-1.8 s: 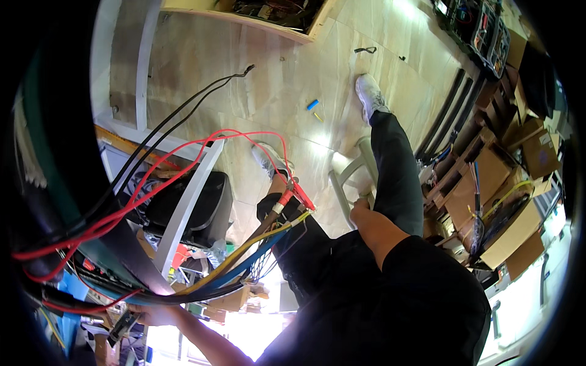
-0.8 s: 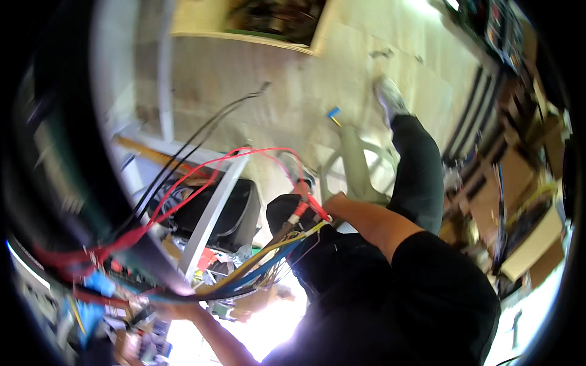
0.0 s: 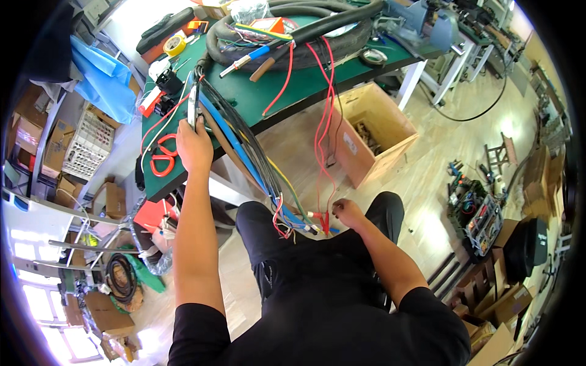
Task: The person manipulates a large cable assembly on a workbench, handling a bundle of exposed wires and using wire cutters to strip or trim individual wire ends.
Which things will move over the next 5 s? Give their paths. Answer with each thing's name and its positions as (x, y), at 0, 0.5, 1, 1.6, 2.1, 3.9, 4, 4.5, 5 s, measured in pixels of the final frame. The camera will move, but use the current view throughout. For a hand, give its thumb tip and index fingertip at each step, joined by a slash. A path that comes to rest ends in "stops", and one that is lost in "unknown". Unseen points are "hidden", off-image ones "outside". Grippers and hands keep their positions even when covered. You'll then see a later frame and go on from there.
silver utility knife: (193, 108) (194, 120) (195, 129) (183, 107) (243, 35) (262, 44) (256, 43) hidden hidden
left hand: (202, 122)/(195, 130) (202, 129)/(194, 132) (201, 136)/(194, 137) (213, 111)/(207, 113) (263, 43)/(248, 47) (278, 50)/(267, 46) (274, 49)/(264, 45) (286, 71)/(275, 67) (296, 77)/(286, 69)
right hand: (333, 209)/(334, 211) (308, 253)/(311, 252) (308, 250)/(311, 250) (357, 158)/(355, 160) (350, 185)/(346, 190) (338, 225)/(336, 227) (336, 229)/(333, 231) (320, 247)/(318, 248) (323, 235)/(326, 236)

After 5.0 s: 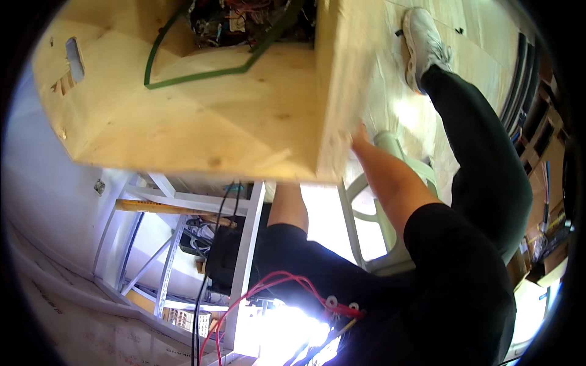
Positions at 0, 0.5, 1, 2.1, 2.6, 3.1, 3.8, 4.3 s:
pale green plastic stool: (378, 209) (378, 209) (378, 209) (378, 209) (378, 209) (378, 209) (389, 186) (389, 180)
right hand: (347, 128)/(349, 121) (341, 122)/(350, 120) (332, 125)/(341, 125) (329, 146)/(333, 143) unknown

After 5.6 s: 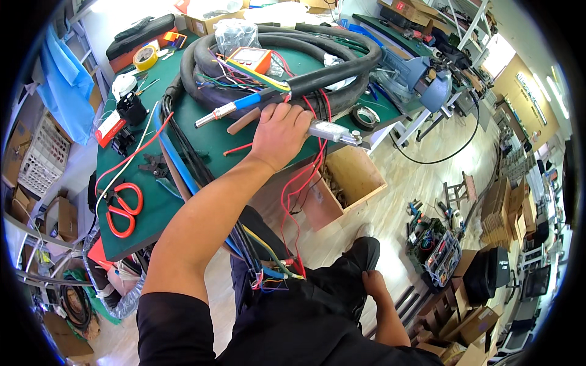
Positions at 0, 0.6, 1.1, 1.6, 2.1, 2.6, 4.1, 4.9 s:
silver utility knife: (327, 132) (339, 121) (344, 181) (337, 177) (306, 165) (286, 151) (280, 151) (281, 152)
left hand: (304, 134)/(311, 118) (325, 131)/(321, 116) (338, 214)/(326, 211) (230, 139)/(216, 122) (245, 135)/(234, 129) (244, 135)/(238, 131) (242, 137)/(235, 148) (246, 138)/(238, 149)
right hand: (360, 274)/(364, 279) (370, 244)/(374, 246) (343, 193)/(325, 173) (337, 181)/(322, 174) (302, 179)/(305, 172) (280, 163)/(291, 155) (279, 166)/(288, 156) (280, 167)/(288, 151)

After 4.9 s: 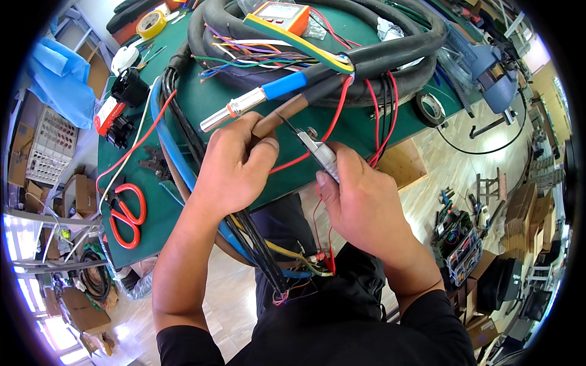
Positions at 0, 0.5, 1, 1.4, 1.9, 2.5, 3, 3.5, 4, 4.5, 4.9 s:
silver utility knife: (324, 156) (323, 156) (322, 154) (320, 151) (318, 152) (314, 155) (315, 155) (312, 156) (311, 152) stops
left hand: (274, 134)/(263, 147) (263, 143)/(234, 126) (252, 130)/(240, 93) (253, 124)/(242, 97) (257, 123)/(253, 103) (254, 125)/(261, 106) (257, 125)/(263, 108) (255, 127)/(256, 109) (262, 128)/(246, 110) (260, 132)/(258, 115) (248, 133)/(231, 107)
right hand: (322, 178)/(334, 156) (321, 177)/(332, 157) (319, 174)/(333, 161) (317, 173)/(333, 162) (316, 175)/(327, 154) (311, 175)/(329, 171) (313, 176)/(329, 168) (311, 174)/(327, 170) (310, 171)/(328, 169) (316, 172)/(331, 166) (313, 170)/(332, 166)

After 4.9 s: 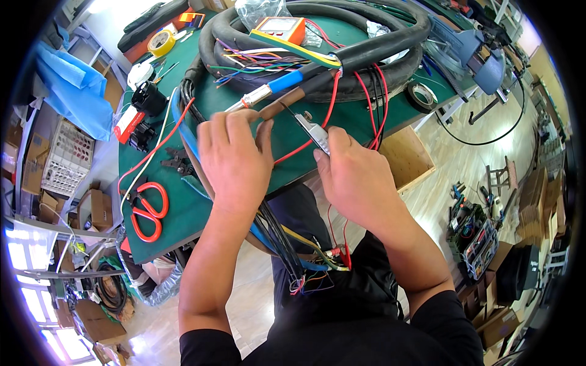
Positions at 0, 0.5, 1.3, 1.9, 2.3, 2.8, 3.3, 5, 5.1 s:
left hand: (260, 128)/(244, 105) (263, 118)/(245, 94) (267, 119)/(246, 95) (270, 125)/(261, 107) (272, 124)/(259, 103) (275, 115)/(264, 120) (277, 115)/(269, 121) (282, 118)/(272, 123) unknown

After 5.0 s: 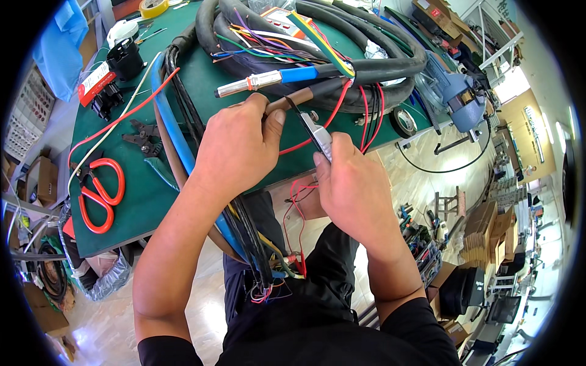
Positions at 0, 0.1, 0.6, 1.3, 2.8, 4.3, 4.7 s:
silver utility knife: (322, 142) (323, 142) (319, 139) (320, 146) (325, 104) (327, 108) (319, 128)
right hand: (317, 157)/(335, 156) (317, 156)/(335, 155) (312, 155)/(331, 155) (312, 161)/(329, 157) (355, 121)/(384, 119) (341, 128)/(375, 132) (326, 152)/(337, 147)

